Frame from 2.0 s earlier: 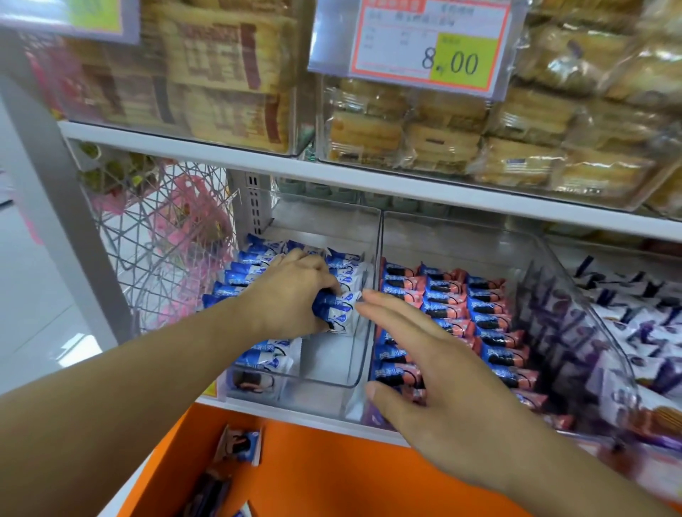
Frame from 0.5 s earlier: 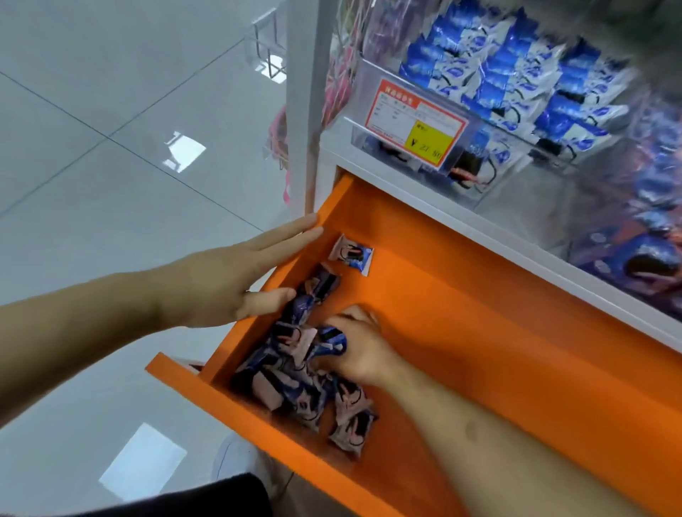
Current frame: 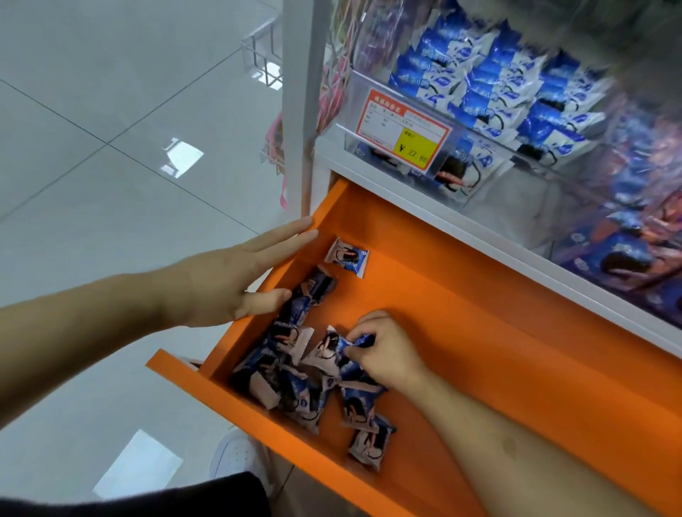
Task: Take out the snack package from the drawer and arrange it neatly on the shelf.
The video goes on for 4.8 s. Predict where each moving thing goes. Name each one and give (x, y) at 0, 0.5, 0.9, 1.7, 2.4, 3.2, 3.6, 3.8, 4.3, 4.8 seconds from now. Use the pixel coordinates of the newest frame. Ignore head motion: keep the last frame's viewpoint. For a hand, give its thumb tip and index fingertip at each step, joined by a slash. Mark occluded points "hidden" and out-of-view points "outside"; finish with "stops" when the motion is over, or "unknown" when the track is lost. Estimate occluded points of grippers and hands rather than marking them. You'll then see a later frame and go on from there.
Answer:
pair of blue and white cookie packets: (339, 355) (526, 319) hidden outside hidden hidden outside outside outside (603, 130)
right hand: (344, 348)/(345, 344) (507, 298)/(526, 276) unknown

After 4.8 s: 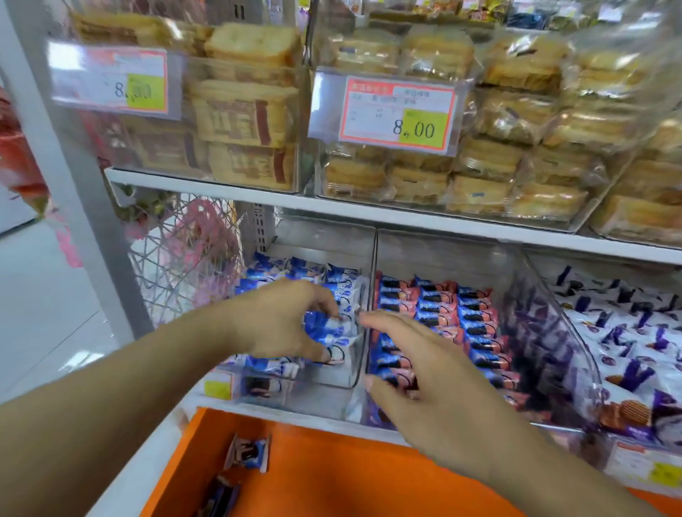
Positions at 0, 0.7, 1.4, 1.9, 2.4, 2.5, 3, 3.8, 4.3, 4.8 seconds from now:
pair of blue and white cookie packets: outside outside outside outside outside outside (285, 479) (363, 444) (308, 437) (323, 353)
left hand: (331, 353)/(338, 315) (330, 355)/(339, 325) (266, 403)/(270, 381) outside/(178, 463) outside/(178, 461) outside/(178, 462) outside/(276, 486) (374, 461)/(376, 424) (341, 452)/(288, 390) (315, 370)/(329, 323)
right hand: (364, 370)/(354, 308) (369, 375)/(356, 319) (350, 460)/(331, 414) outside outside outside (278, 496)/(282, 423) (361, 505)/(391, 445) (345, 470)/(342, 436) (375, 362)/(360, 316)

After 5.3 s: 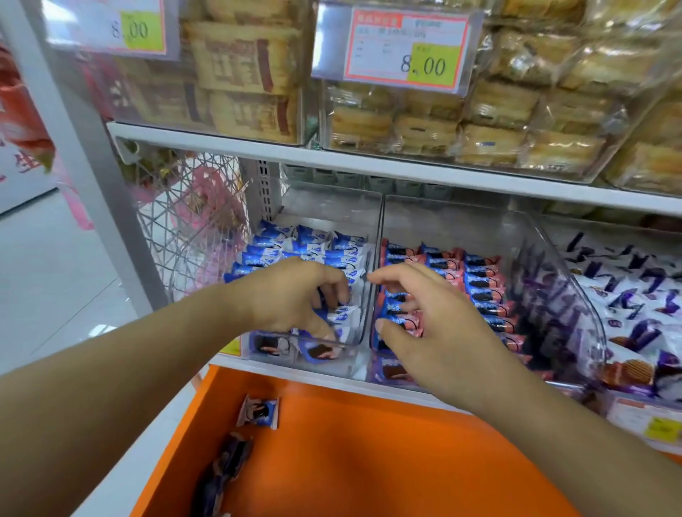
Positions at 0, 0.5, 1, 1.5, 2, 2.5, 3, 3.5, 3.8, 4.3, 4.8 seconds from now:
pair of blue and white cookie packets: (328, 333) (333, 339) (326, 342) (326, 342) (326, 342) (326, 342) (326, 342) (327, 341) (328, 340) (316, 343) (316, 343)
blue and white cookie packet: (259, 411) (259, 411) (259, 411) (259, 411) (273, 441) (289, 419) (316, 311) (366, 283) (361, 287) (327, 298) (324, 301)
left hand: (333, 341)/(347, 304) (342, 338)/(339, 316) (261, 352)/(258, 343) (174, 461)/(194, 404) (169, 458)/(190, 402) (241, 431)/(258, 396) (302, 315)/(305, 294) (314, 331)/(318, 324) (314, 337)/(314, 332) (304, 283)/(313, 279) (328, 312)/(331, 286)
right hand: (381, 320)/(367, 279) (382, 324)/(366, 281) (378, 365)/(354, 329) (264, 456)/(256, 424) (275, 455)/(270, 430) (259, 440)/(273, 389) (340, 309)/(350, 308) (374, 276)/(373, 264) (366, 280)/(367, 266) (338, 296)/(345, 283) (348, 290)/(345, 267)

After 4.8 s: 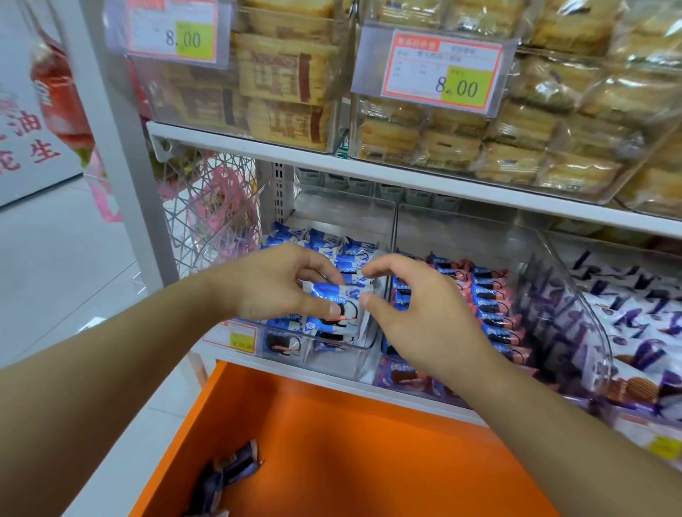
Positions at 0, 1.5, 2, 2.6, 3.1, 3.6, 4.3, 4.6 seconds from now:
pair of blue and white cookie packets: (332, 334) (332, 334) (332, 334) (344, 336) (346, 322) (351, 330) (343, 346) (343, 346)
blue and white cookie packet: (339, 304) (347, 332) (356, 291) (404, 267) (400, 269) (391, 276) (360, 285) (352, 293)
left hand: (343, 314)/(346, 289) (340, 340)/(349, 315) (353, 290)/(355, 265) (330, 334)/(338, 325) (340, 306)/(339, 306) (340, 327)/(339, 324) (342, 302)/(333, 269) (341, 306)/(345, 244)
right hand: (364, 294)/(362, 271) (382, 300)/(373, 280) (356, 313)/(366, 271) (415, 275)/(423, 243) (410, 278)/(419, 244) (401, 287)/(410, 251) (384, 284)/(383, 251) (391, 295)/(372, 267)

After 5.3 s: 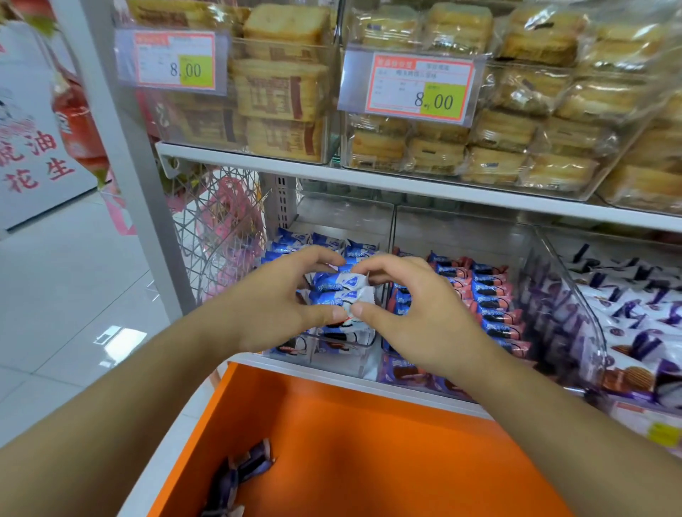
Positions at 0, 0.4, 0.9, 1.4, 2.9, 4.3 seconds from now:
blue and white cookie packet: (341, 300) (342, 317) (343, 330) (345, 327) (354, 331) (349, 325)
left hand: (348, 313)/(349, 267) (347, 324)/(351, 290) (348, 327)/(357, 312) (330, 324)/(337, 330) (351, 344)/(358, 332) (342, 340)/(357, 309)
right hand: (354, 308)/(352, 274) (369, 292)/(366, 262) (363, 318)/(353, 318) (363, 328)/(357, 345) (376, 300)/(361, 298) (376, 302)/(360, 296)

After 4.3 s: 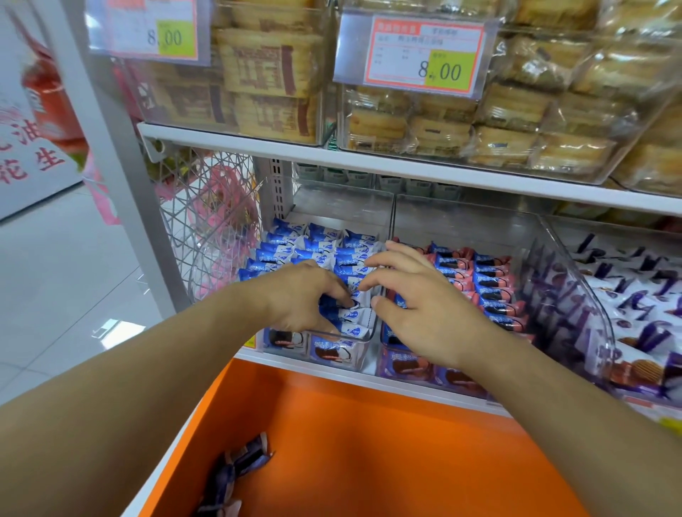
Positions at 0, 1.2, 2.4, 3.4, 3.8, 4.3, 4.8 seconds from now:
pair of blue and white cookie packets: hidden outside (318, 490) (385, 399) (386, 399) (324, 295) (277, 210)
left hand: (340, 334)/(355, 302) (179, 483)/(214, 399) (321, 463)/(340, 446) (425, 375)/(362, 320) (384, 389)/(398, 373) (254, 287)/(238, 238) (215, 291)/(167, 227)
right hand: (375, 294)/(358, 288) outside (337, 466)/(322, 427) (397, 414)/(409, 384) (405, 390)/(403, 373) (320, 310)/(343, 271) (274, 221)/(282, 205)

